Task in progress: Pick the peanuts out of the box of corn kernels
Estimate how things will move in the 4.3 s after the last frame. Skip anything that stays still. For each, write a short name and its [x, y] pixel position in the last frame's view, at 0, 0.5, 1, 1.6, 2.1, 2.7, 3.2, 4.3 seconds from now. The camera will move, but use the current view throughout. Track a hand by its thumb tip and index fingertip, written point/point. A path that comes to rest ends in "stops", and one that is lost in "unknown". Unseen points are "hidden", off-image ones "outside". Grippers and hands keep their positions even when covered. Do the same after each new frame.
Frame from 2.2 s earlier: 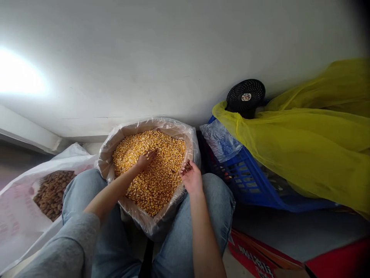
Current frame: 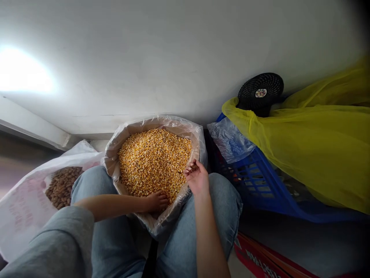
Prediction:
handful of peanuts: [192, 168] [193, 169] [192, 171] [191, 172] [193, 172] [188, 172] [172, 171] [177, 171]
left hand: [161, 209]/[168, 209] [159, 186]/[162, 185] [156, 161]/[163, 160] [164, 213]/[169, 213] unknown
right hand: [196, 162]/[195, 162] [196, 162]/[196, 162] [197, 165]/[197, 165] [196, 165]/[196, 165] [196, 166]/[196, 165] [193, 165]/[192, 165] [176, 164]/[173, 164] [181, 164]/[180, 164]

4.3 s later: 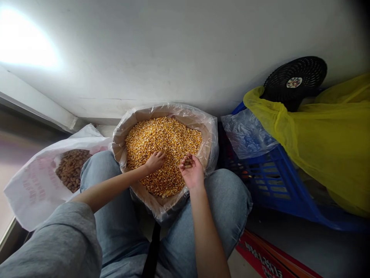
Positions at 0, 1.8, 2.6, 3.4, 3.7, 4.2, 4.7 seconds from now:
handful of peanuts: [187, 162] [197, 164] [212, 167] [209, 166] [208, 165] [209, 165] [206, 164]
right hand: [192, 156]/[190, 155] [199, 158]/[199, 156] [217, 160]/[217, 158] [213, 158]/[213, 157] [213, 158]/[214, 156] [214, 157]/[214, 157] [210, 156]/[210, 155]

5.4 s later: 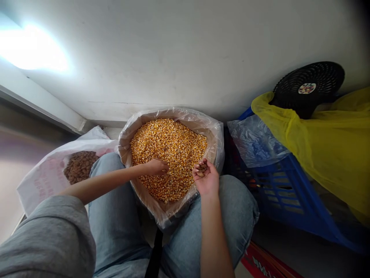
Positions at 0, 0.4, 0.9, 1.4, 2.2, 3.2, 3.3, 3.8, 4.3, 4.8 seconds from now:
handful of peanuts: [201, 169] [186, 169] [197, 169] [192, 167] [184, 168] [194, 167] [195, 168] [187, 170] [193, 170] [197, 169]
left hand: [167, 174]/[166, 172] [177, 149]/[181, 151] [181, 153]/[181, 152] [178, 155]/[181, 156] [178, 152]/[190, 157] [151, 188]/[149, 191] [154, 189]/[152, 191] [176, 158]/[182, 152] [155, 185]/[159, 192] [166, 154]/[174, 156]
right hand: [206, 162]/[205, 161] [191, 161]/[189, 161] [200, 162]/[200, 162] [195, 160]/[194, 160] [188, 160]/[185, 159] [196, 160]/[196, 159] [197, 160]/[196, 158] [189, 159]/[187, 160] [195, 161]/[195, 160] [199, 161]/[199, 160]

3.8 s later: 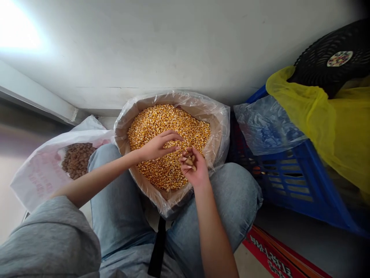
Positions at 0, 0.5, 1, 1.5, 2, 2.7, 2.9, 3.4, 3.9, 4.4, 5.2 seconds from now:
handful of peanuts: [190, 161] [197, 161] [201, 159] [201, 161] [187, 160] [192, 159] [193, 158] [193, 158] [182, 164] [189, 161] [198, 161]
left hand: [178, 149]/[185, 142] [156, 175]/[161, 182] [166, 143]/[175, 145] [167, 170]/[166, 171] [187, 160]/[189, 160] [163, 182]/[165, 179] unknown
right hand: [192, 150]/[190, 150] [199, 150]/[199, 150] [203, 150]/[203, 149] [203, 150]/[203, 149] [189, 150]/[188, 150] [195, 150]/[194, 150] [195, 150]/[194, 149] [196, 150]/[194, 150] [185, 153]/[184, 154] [192, 153]/[191, 152] [201, 154]/[201, 152]

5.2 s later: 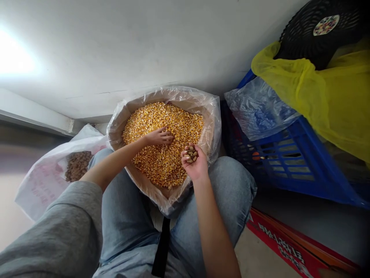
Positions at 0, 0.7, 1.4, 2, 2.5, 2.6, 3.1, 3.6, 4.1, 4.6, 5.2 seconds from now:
handful of peanuts: [191, 154] [192, 154] [192, 154] [179, 157] [178, 160] [180, 159] [187, 156] [187, 155] [189, 155] [186, 156] [189, 153]
left hand: [164, 143]/[171, 147] [143, 167]/[140, 168] [148, 151]/[149, 151] [153, 139]/[154, 144] [179, 154]/[191, 150] [182, 160]/[194, 155] [137, 131]/[129, 126] unknown
right hand: [193, 147]/[192, 145] [195, 146]/[194, 144] [195, 146]/[194, 144] [181, 149]/[179, 148] [180, 148]/[179, 150] [183, 147]/[182, 149] [190, 147]/[189, 147] [190, 147]/[189, 146] [193, 146]/[191, 145] [189, 148]/[188, 146] [193, 146]/[192, 145]

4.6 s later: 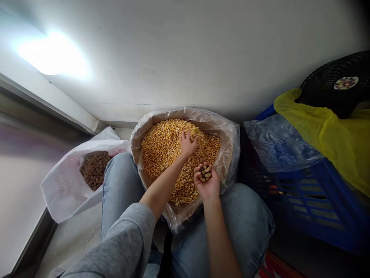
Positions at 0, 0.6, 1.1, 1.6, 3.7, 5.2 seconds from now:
handful of peanuts: [205, 174] [209, 172] [215, 172] stops
left hand: [196, 137]/[188, 132] [164, 163]/[154, 165] [162, 168]/[151, 169] [164, 162]/[160, 162] [169, 148]/[165, 147] [193, 162]/[194, 155]
right hand: [208, 166]/[207, 165] [213, 166]/[213, 164] [220, 167]/[219, 164] [224, 167]/[224, 165] [222, 168]/[221, 165] [222, 168]/[221, 164]

